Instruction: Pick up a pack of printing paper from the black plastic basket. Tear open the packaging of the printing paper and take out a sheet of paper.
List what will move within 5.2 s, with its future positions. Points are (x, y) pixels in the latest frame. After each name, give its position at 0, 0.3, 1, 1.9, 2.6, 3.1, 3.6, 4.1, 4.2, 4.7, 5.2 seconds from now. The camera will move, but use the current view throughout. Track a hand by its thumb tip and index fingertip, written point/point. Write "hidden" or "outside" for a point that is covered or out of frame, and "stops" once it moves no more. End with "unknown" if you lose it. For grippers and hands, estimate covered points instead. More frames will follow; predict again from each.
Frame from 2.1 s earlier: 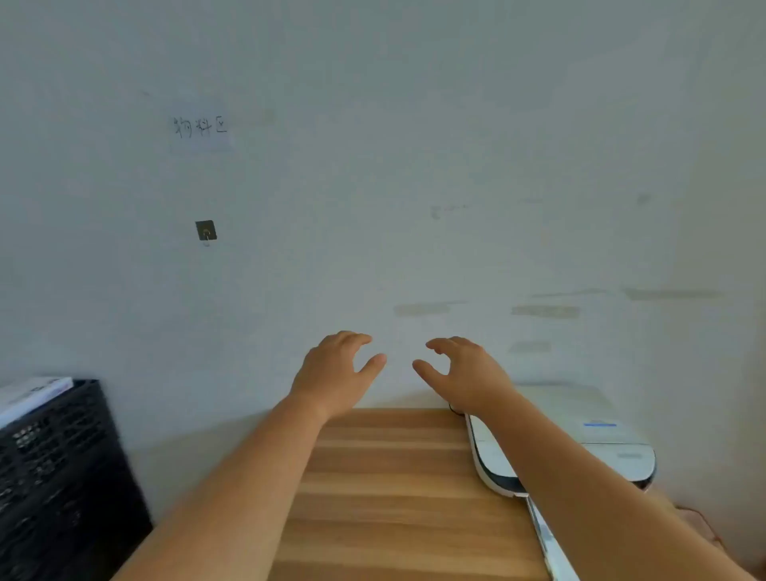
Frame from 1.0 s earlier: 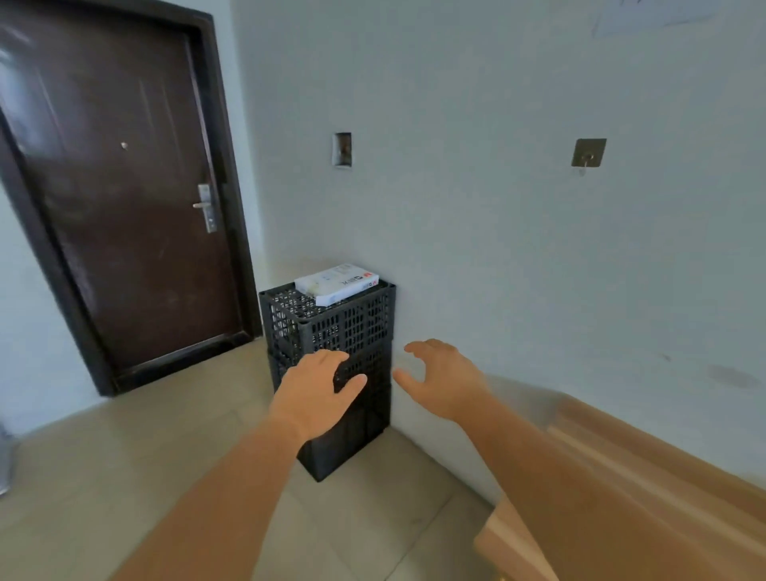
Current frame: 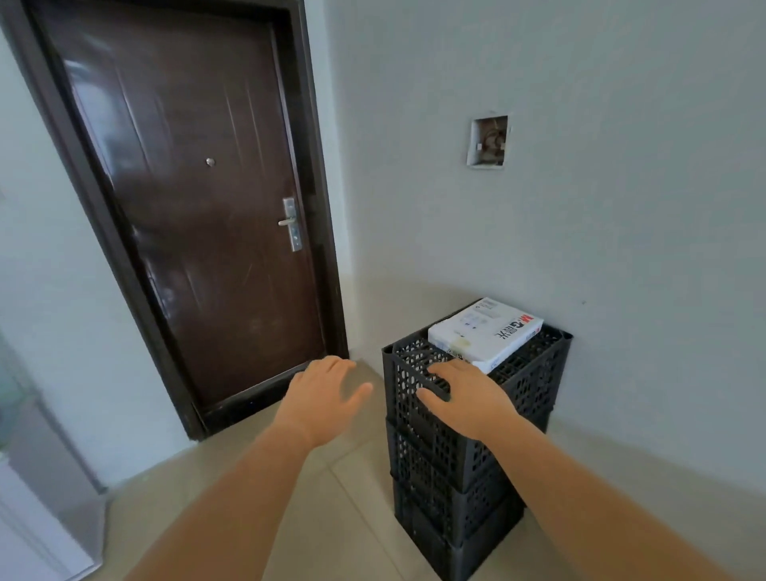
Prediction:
left hand: (369, 382)/(355, 360) (378, 339)/(370, 328) (435, 306)/(437, 298) (454, 320)/(460, 318) (448, 322)/(453, 320) (450, 327)/(455, 323) (450, 351)/(464, 329) (448, 354)/(466, 333) (449, 355)/(467, 335) (456, 333)/(461, 340) (454, 326)/(459, 318)
right hand: (419, 387)/(429, 366) (420, 349)/(435, 337) (461, 324)/(476, 320) (464, 334)/(476, 338) (467, 341)/(470, 345) (446, 358)/(448, 363) (455, 352)/(461, 351) (480, 374)/(495, 354) (480, 374)/(498, 356) (472, 365)/(495, 353) (464, 333)/(482, 328)

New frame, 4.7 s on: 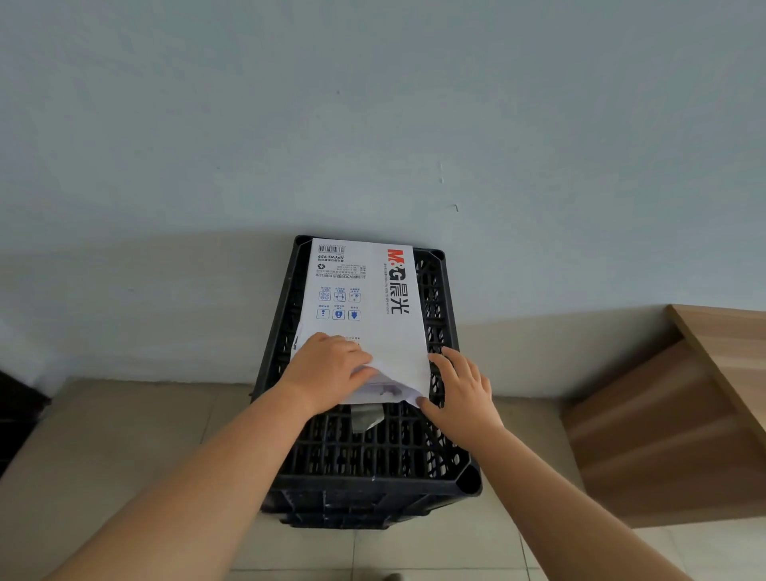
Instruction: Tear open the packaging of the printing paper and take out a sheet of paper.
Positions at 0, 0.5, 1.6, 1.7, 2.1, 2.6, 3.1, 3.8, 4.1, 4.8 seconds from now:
white M&G printing paper pack: (363, 314) (362, 310) (361, 310) (362, 310) (361, 311) (356, 317) (364, 330) stops
white sheet of paper: hidden hidden hidden hidden hidden (363, 392) (365, 420) (369, 444) (370, 472) outside
left hand: (375, 366)/(370, 361) (362, 354)/(359, 331) (342, 365)/(346, 364) (341, 365)/(347, 363) (331, 363)/(347, 352) (316, 418)/(333, 393) (330, 463)/(344, 449) (308, 460)/(309, 433) (298, 507)/(313, 469) outside
right hand: (417, 394)/(430, 352) (383, 354)/(395, 325) (384, 355)/(397, 328) (385, 355)/(397, 328) (385, 360)/(397, 331) (400, 370)/(411, 352) (418, 417)/(420, 420) (426, 466)/(425, 457) (435, 509)/(430, 488) outside

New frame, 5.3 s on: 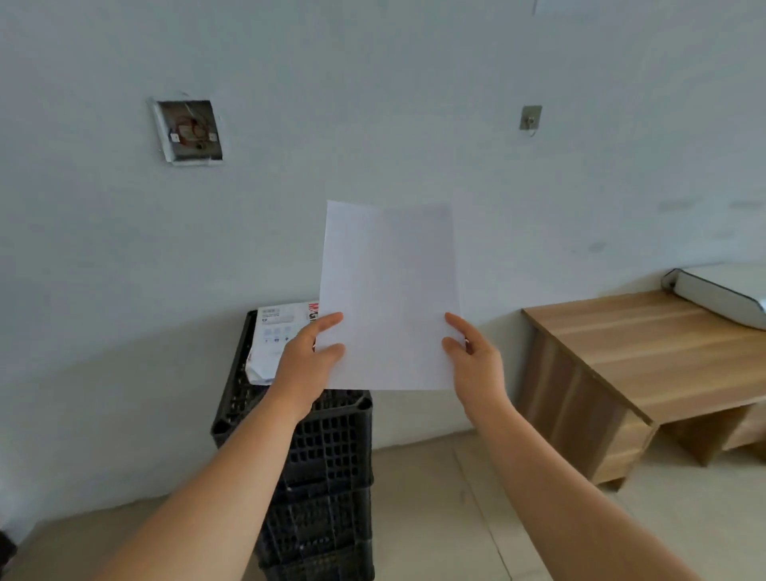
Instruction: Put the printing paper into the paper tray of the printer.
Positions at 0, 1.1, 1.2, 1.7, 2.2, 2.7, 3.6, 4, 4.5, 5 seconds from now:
white sheet of paper: (390, 296) outside outside outside outside outside outside outside outside outside
left hand: (341, 345)/(344, 312) (761, 276)/outside outside outside outside outside outside outside outside outside
right hand: (448, 343)/(444, 317) outside outside outside outside outside outside outside outside outside

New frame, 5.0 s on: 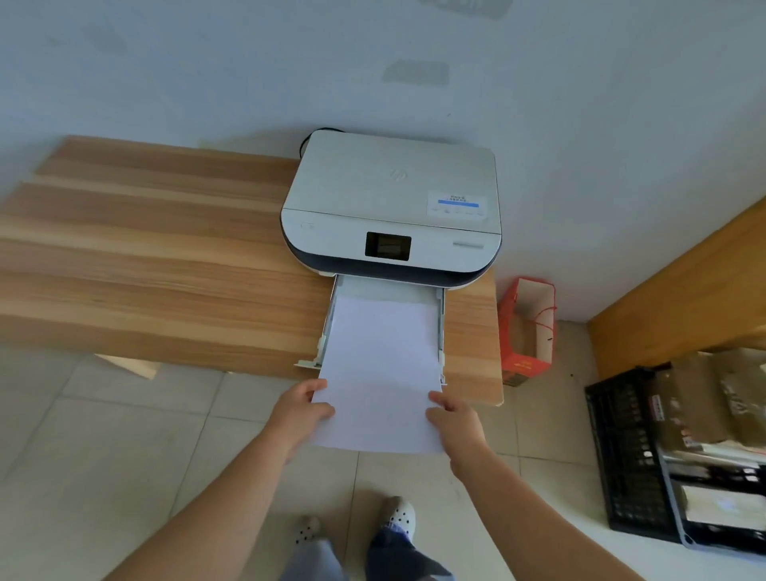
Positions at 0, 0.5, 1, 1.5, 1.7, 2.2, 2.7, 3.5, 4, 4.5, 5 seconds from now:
white sheet of paper: (382, 373) (380, 350) (383, 323) stops
left hand: (330, 412)/(327, 384) (322, 381)/(326, 357) (328, 337)/(330, 321) (333, 325)/(334, 312) (331, 323)/(332, 315) (343, 359)/(371, 324) (347, 362)/(363, 329) (349, 362)/(368, 332) (347, 363)/(367, 335) (339, 356)/(360, 322) (342, 344)/(355, 315)
right hand: (431, 415)/(427, 396) (432, 397)/(426, 377) (429, 346)/(424, 334) (427, 325)/(429, 314) (432, 324)/(435, 313) (398, 373)/(387, 325) (396, 374)/(390, 325) (396, 375)/(398, 322) (396, 376)/(399, 323) (405, 352)/(411, 314) (411, 337)/(418, 314)

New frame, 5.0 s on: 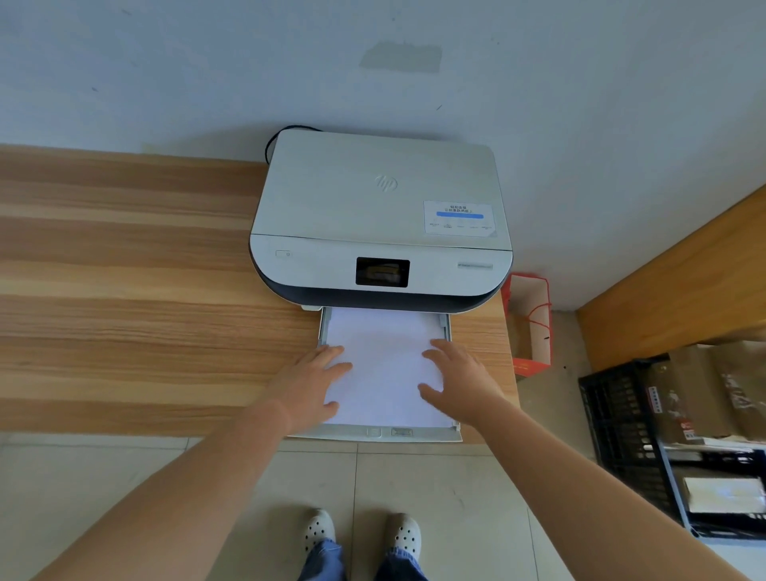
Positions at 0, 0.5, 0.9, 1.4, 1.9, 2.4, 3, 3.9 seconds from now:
left hand: (338, 397)/(350, 358) (320, 342)/(311, 356) (322, 345)/(316, 361) (323, 344)/(317, 359) (322, 343)/(318, 357) (319, 347)/(316, 355) (327, 346)/(317, 356) (345, 440)/(355, 392)
right hand: (419, 382)/(423, 349) (453, 357)/(453, 369) (449, 354)/(452, 364) (455, 360)/(452, 365) (459, 371)/(452, 368) (455, 366)/(453, 364) (457, 363)/(453, 361) (409, 442)/(405, 381)

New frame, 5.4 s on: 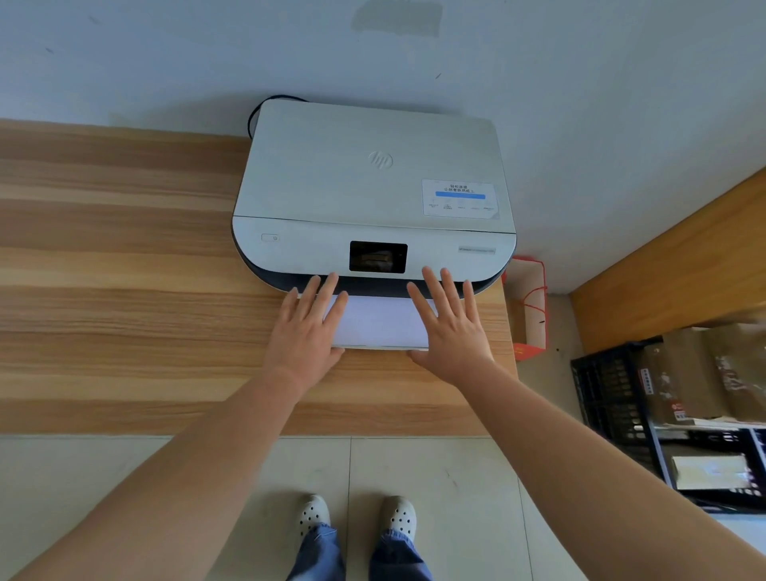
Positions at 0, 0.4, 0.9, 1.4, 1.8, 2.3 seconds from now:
white sheet of paper: (378, 321) (378, 309) (378, 303) (379, 300) hidden hidden
light gray printer paper tray: (378, 328) (378, 314) (378, 307) (379, 302) (379, 298) (377, 295)
left hand: (336, 352)/(336, 295) (338, 328)/(340, 266) (339, 313)/(339, 250) (329, 301)/(340, 247) (323, 297)/(339, 247) (345, 308)/(339, 251)
right hand: (408, 347)/(414, 282) (411, 327)/(417, 260) (412, 314)/(419, 249) (416, 309)/(418, 249) (417, 303)/(418, 250) (404, 311)/(417, 249)

